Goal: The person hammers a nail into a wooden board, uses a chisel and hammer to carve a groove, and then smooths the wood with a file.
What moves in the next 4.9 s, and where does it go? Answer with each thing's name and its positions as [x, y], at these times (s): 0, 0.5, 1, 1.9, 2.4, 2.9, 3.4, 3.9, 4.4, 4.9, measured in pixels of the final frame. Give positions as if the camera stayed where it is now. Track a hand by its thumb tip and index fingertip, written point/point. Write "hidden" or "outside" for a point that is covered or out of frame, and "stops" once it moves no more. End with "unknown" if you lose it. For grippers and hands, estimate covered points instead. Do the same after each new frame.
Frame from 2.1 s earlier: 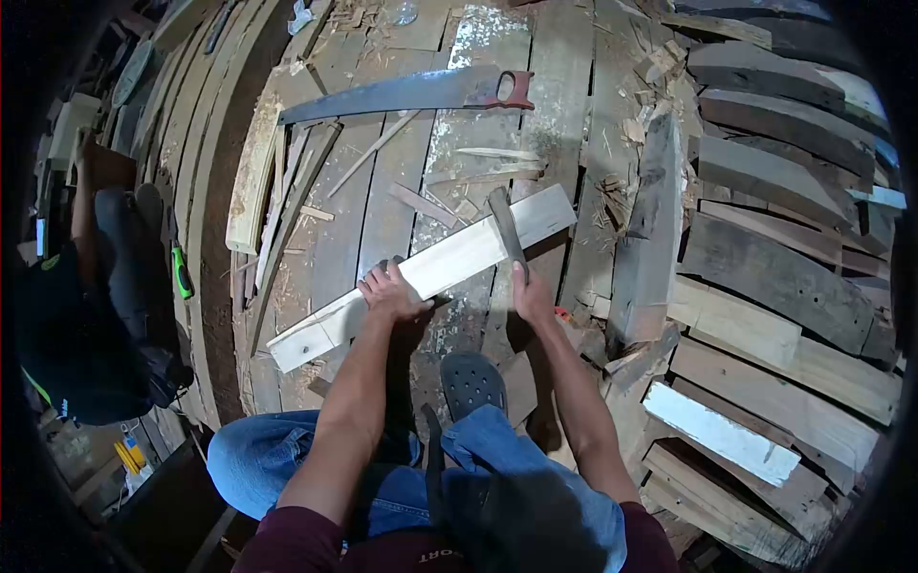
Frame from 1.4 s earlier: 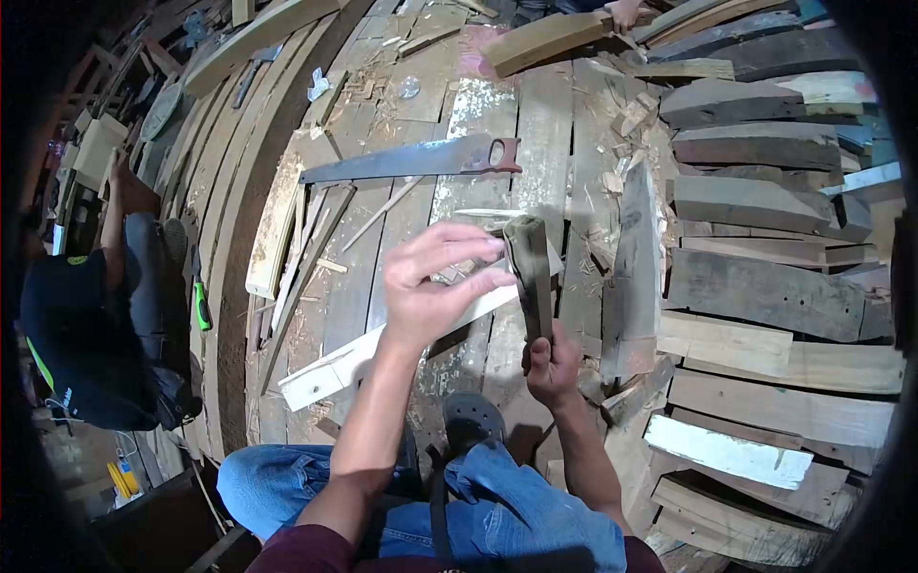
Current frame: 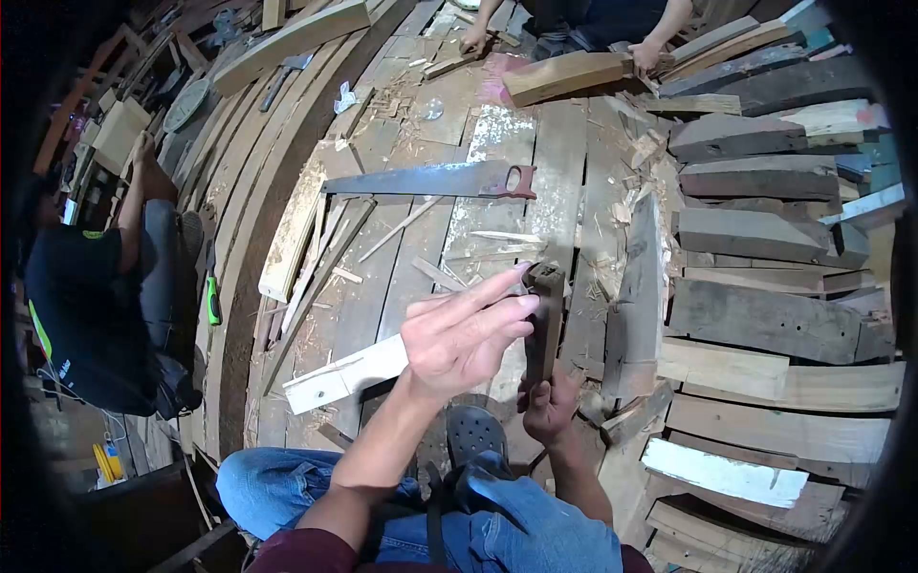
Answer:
long dark metal chisel tool: [544, 324] [534, 354] [504, 334] [471, 312] [485, 307] [471, 320] [485, 308] [514, 304] stops
left hand: [524, 321]/[530, 295] [533, 336]/[523, 264] [524, 316]/[528, 287] [486, 311]/[492, 292] [498, 318]/[508, 284] [485, 263]/[508, 287] [506, 280]/[517, 276] [525, 302]/[528, 287] [527, 302]/[527, 322] [525, 306]/[531, 319]
right hand: [537, 383]/[526, 373] [538, 400]/[505, 399] [543, 367]/[553, 351] [569, 320]/[572, 309] [514, 352]/[518, 349] [516, 368]/[522, 369] [516, 362]/[527, 354] [535, 295]/[535, 274] [544, 289]/[534, 287] [535, 297]/[532, 283]

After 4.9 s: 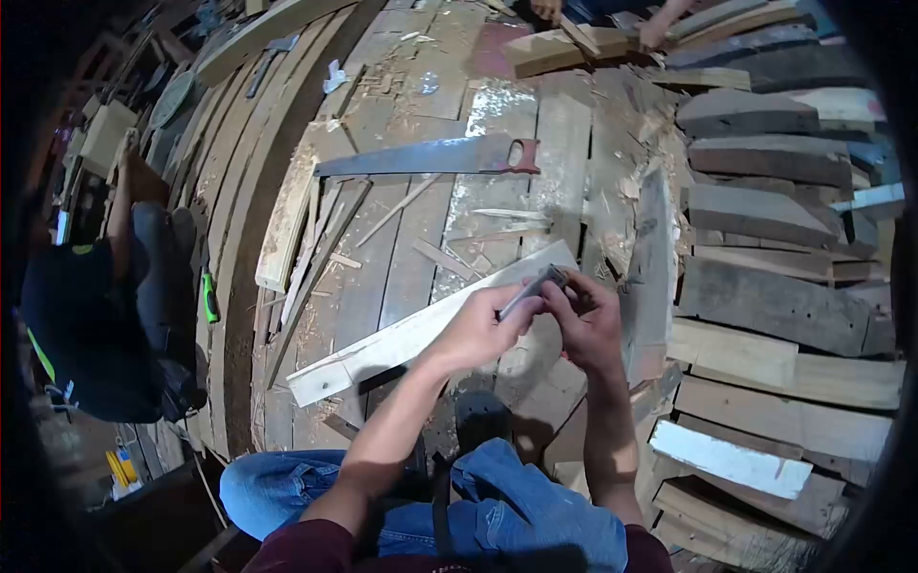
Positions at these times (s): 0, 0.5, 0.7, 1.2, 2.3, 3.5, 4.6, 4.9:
long dark metal chisel tool: [528, 298] [511, 296] [464, 309] [466, 307] [482, 303] [479, 307] [489, 314] [490, 313]
left hand: [535, 299]/[541, 313] [526, 285]/[527, 309] [489, 267]/[496, 296] [485, 266]/[497, 293] [501, 274]/[508, 302] [491, 271]/[500, 294] [501, 270]/[507, 289] [499, 273]/[505, 292]
right hand: [546, 289]/[542, 273] [539, 281]/[539, 268] [523, 304]/[528, 298] [528, 350]/[534, 347] [581, 328]/[586, 331] [735, 454]/[771, 416] [585, 433]/[577, 454] [629, 505]/[630, 511]

